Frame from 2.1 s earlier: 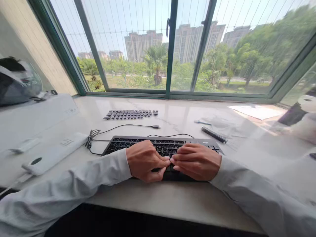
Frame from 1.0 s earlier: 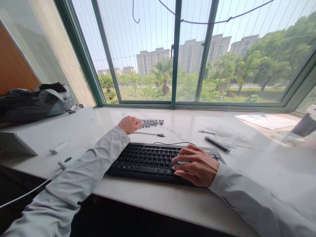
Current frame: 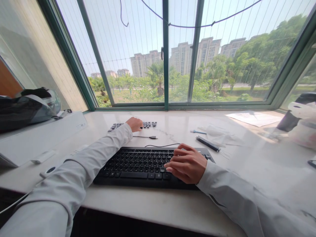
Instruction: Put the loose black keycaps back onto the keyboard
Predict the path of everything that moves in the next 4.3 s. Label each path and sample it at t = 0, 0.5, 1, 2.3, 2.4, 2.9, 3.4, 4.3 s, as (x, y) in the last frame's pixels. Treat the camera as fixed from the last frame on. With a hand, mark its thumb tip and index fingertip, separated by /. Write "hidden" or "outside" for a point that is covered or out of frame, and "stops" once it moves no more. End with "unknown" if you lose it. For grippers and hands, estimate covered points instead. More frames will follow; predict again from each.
black keycap: hidden (141, 128) (152, 147) (158, 168) stops
left hand: (142, 129)/(141, 128) (142, 128)/(141, 128) (149, 149)/(150, 148) (154, 172)/(158, 170) stops
right hand: (168, 169)/(166, 168) (169, 168)/(168, 168) (170, 163)/(169, 164) (163, 169)/(160, 167) stops

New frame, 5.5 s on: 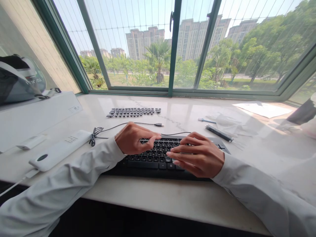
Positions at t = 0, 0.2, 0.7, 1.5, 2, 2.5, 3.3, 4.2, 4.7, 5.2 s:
black keycap: hidden hidden hidden (155, 125) (162, 143) (165, 145) (163, 156) (163, 156) (164, 158) (163, 159)
left hand: (153, 139)/(161, 142) (143, 122)/(145, 124) (139, 117)/(140, 114) (155, 126)/(155, 126) (160, 145)/(162, 142) (162, 150)/(163, 145) (162, 162)/(163, 154) (160, 160)/(165, 154) (159, 161)/(165, 160) (157, 162)/(164, 164)
right hand: (175, 164)/(169, 158) (174, 168)/(167, 163) (179, 159)/(174, 160) (178, 154)/(179, 155) (160, 146)/(159, 140) (166, 145)/(162, 144) (164, 158)/(164, 154) (166, 148)/(170, 153) (165, 156)/(169, 159) (164, 159)/(166, 158)

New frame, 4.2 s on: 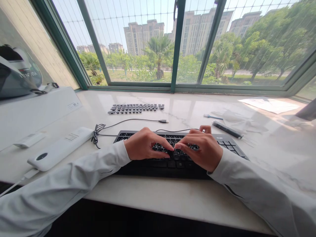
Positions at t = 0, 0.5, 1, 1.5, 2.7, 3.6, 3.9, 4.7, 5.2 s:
black keycap: hidden hidden hidden hidden hidden hidden (144, 110) (161, 143) (163, 157)
left hand: (169, 157)/(174, 151) (168, 159)/(174, 158) (165, 160)/(173, 162) (161, 160)/(172, 163) (144, 116)/(146, 116) (141, 113)/(141, 111) (146, 110)/(145, 111) (162, 148)/(164, 140) (163, 164)/(166, 154)
right hand: (175, 145)/(179, 150) (174, 153)/(177, 156) (173, 156)/(175, 156) (177, 163)/(174, 158) (177, 164)/(170, 159) (181, 159)/(176, 158) (181, 158)/(179, 157) (174, 152)/(174, 155) (173, 157)/(171, 157)

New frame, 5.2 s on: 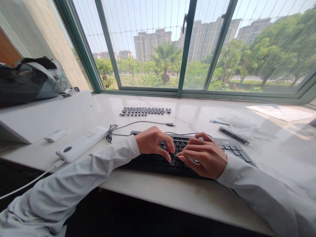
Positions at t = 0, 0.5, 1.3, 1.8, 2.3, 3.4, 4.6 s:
black keycap: hidden hidden hidden hidden hidden (143, 115) (170, 146)
left hand: (172, 163)/(174, 154) (173, 161)/(173, 157) (175, 162)/(173, 154) (173, 158)/(171, 154) (173, 157)/(167, 149) (145, 116)/(146, 114) (171, 151)/(172, 143)
right hand: (181, 157)/(179, 158) (180, 161)/(176, 158) (179, 162)/(175, 160) (179, 163)/(175, 162) (180, 159)/(175, 159) (180, 167)/(171, 161) (181, 156)/(173, 154)

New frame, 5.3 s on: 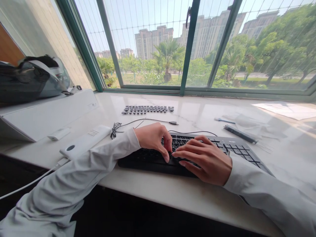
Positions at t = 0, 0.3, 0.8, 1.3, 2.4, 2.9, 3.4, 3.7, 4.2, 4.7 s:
left hand: (171, 163)/(171, 153) (172, 162)/(173, 154) (171, 160)/(169, 153) (171, 155)/(169, 152) (171, 158)/(169, 154) (165, 140)/(163, 137) (139, 130)/(139, 128) (137, 131)/(140, 130) (132, 132)/(136, 131) (130, 136)/(131, 134)
right hand: (182, 163)/(172, 156) (182, 163)/(170, 155) (182, 163)/(170, 154) (182, 163)/(170, 152) (181, 164)/(169, 157) (182, 160)/(172, 155) (185, 157)/(177, 157) (186, 157)/(179, 158) stops

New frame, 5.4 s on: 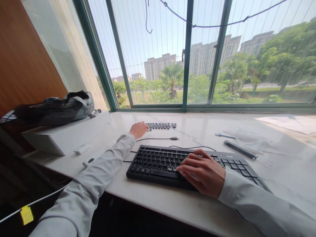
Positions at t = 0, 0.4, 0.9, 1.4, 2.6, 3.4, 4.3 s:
black keycap: (147, 129) (152, 129) (166, 166) stops
left hand: (149, 130)/(148, 129) (153, 129)/(153, 129) (165, 168)/(169, 164) (166, 172)/(169, 167) (167, 172)/(168, 166) (164, 169)/(168, 166) (163, 167)/(169, 167)
right hand: (183, 172)/(177, 172) (183, 172)/(180, 172) (182, 173)/(178, 172) (179, 175)/(175, 174) (176, 177)/(168, 170) stops

